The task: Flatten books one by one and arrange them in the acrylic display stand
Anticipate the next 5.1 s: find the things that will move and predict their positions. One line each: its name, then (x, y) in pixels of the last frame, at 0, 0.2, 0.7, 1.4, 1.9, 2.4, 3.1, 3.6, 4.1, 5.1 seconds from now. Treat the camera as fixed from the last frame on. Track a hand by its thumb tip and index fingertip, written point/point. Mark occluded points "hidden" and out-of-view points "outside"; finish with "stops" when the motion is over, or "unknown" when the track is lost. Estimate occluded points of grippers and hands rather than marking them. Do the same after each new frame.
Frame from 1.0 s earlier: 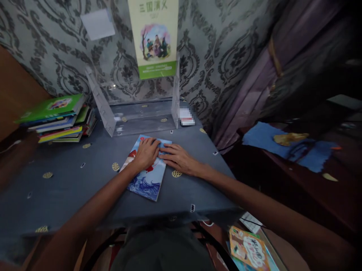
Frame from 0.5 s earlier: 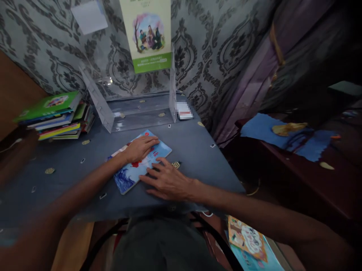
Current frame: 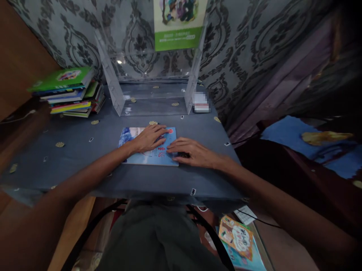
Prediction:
blue fairy-tale book: (148, 145) (151, 147) (151, 147) (150, 147) (148, 147) (149, 146) (154, 155) (153, 154) (152, 146) (157, 125)
left hand: (164, 138)/(168, 131) (166, 139)/(173, 135) (167, 142)/(173, 135) (167, 143)/(173, 135) (167, 144)/(173, 134) (165, 135)/(165, 130) (159, 132)/(153, 124) (156, 130)/(152, 128) (148, 115)/(143, 123) unknown
right hand: (172, 159)/(164, 154) (173, 170)/(167, 161) (169, 172)/(166, 170) (170, 172)/(166, 171) (168, 175)/(165, 170) (179, 164)/(172, 162) (168, 158)/(177, 145) (145, 187)/(147, 170) (158, 172)/(167, 147) (178, 140)/(172, 140)

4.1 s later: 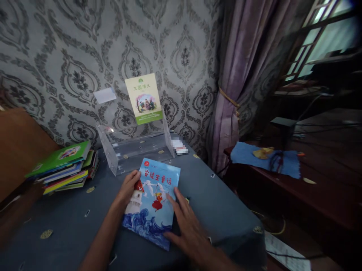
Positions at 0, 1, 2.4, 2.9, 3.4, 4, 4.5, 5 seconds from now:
blue fairy-tale book: (153, 201) (152, 179) (149, 148) (149, 115) (140, 89) (143, 91) (144, 97) (144, 99)
right hand: (165, 232)/(166, 197) (173, 187)/(169, 189) (167, 145)/(163, 144) (168, 114)/(164, 116) (159, 90)/(155, 89) (159, 92)/(155, 89) (160, 97)/(157, 96) (161, 102)/(159, 102)

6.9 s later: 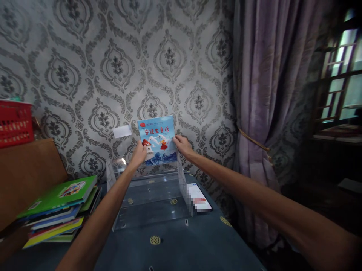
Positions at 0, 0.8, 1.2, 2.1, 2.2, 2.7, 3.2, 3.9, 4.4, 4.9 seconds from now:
bright green book with a colorful picture: (62, 196) (62, 196) (62, 196) (62, 196) (62, 196) (62, 196) (59, 197) (59, 206) outside outside
right hand: (173, 138)/(169, 140) (172, 137)/(169, 139) (174, 135)/(171, 141) (180, 135)/(174, 140) (184, 140)/(178, 144) (174, 249)/(170, 252) (173, 256)/(170, 260) (172, 262)/(168, 270) (172, 264)/outside (172, 266)/outside

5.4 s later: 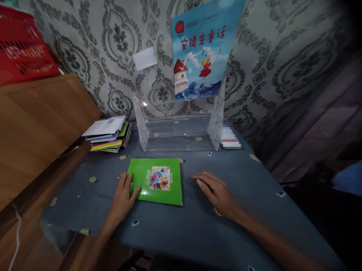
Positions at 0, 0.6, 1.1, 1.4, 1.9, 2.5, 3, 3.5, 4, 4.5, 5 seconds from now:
bright green book with a colorful picture: (154, 180) (179, 184) (181, 185) (180, 185) (181, 185) (180, 185) (183, 192) (190, 197) stops
left hand: (137, 186)/(132, 174) (166, 180)/(164, 167) (168, 176)/(166, 163) (169, 175)/(166, 163) (166, 174)/(166, 164) (162, 173)/(160, 162) (164, 201)/(161, 187) (178, 189)/(174, 177) (172, 179)/(176, 168) (173, 179)/(176, 169) (175, 178)/(176, 170)
right hand: (198, 181)/(189, 182) (168, 190)/(164, 175) (192, 173)/(188, 161) (192, 173)/(188, 161) (192, 173)/(188, 162) (192, 172)/(188, 162) (211, 199)/(209, 187) (227, 231)/(223, 221) (167, 177)/(165, 165) (170, 177)/(169, 165) (195, 173)/(192, 162)

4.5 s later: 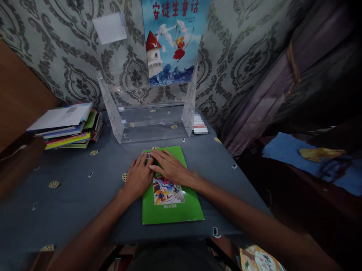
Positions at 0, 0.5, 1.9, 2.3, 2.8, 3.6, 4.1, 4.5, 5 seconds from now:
bright green book with a colorful picture: (169, 182) (168, 182) (168, 181) (169, 180) (167, 180) (166, 179) (166, 173) (167, 173) (167, 184)
left hand: (151, 167)/(153, 157) (153, 166)/(154, 158) (188, 201)/(199, 193) (191, 225)/(205, 219) (188, 224)/(201, 217) (186, 219)/(197, 213) (184, 214)/(191, 200) (172, 213)/(176, 186) (171, 247)/(175, 199)
right hand: (148, 167)/(146, 155) (171, 159)/(168, 149) (184, 146)/(173, 144) (183, 147)/(173, 145) (175, 164)/(169, 154) (197, 194)/(182, 181) (197, 193)/(184, 180) (199, 212)/(189, 193) (197, 234)/(191, 210)

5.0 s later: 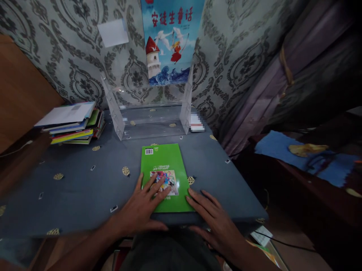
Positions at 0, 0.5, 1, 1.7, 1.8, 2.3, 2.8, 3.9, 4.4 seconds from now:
bright green book with a colorful picture: (165, 176) (165, 185) (163, 183) (160, 163) (161, 163) (161, 164) (161, 165) (149, 172) (152, 171)
left hand: (167, 231)/(171, 189) (157, 219)/(172, 201) (162, 228)/(170, 198) (157, 195)/(162, 174) (161, 194)/(166, 174) (163, 197)/(168, 173) (163, 198)/(167, 173) (166, 192)/(161, 171) (166, 189)/(161, 171)
right hand: (191, 220)/(186, 198) (196, 223)/(186, 212) (193, 219)/(182, 211) (173, 195)/(171, 189) (178, 194)/(174, 186) (181, 195)/(173, 187) (183, 188)/(179, 191) (177, 184)/(172, 188) (185, 190)/(179, 184)

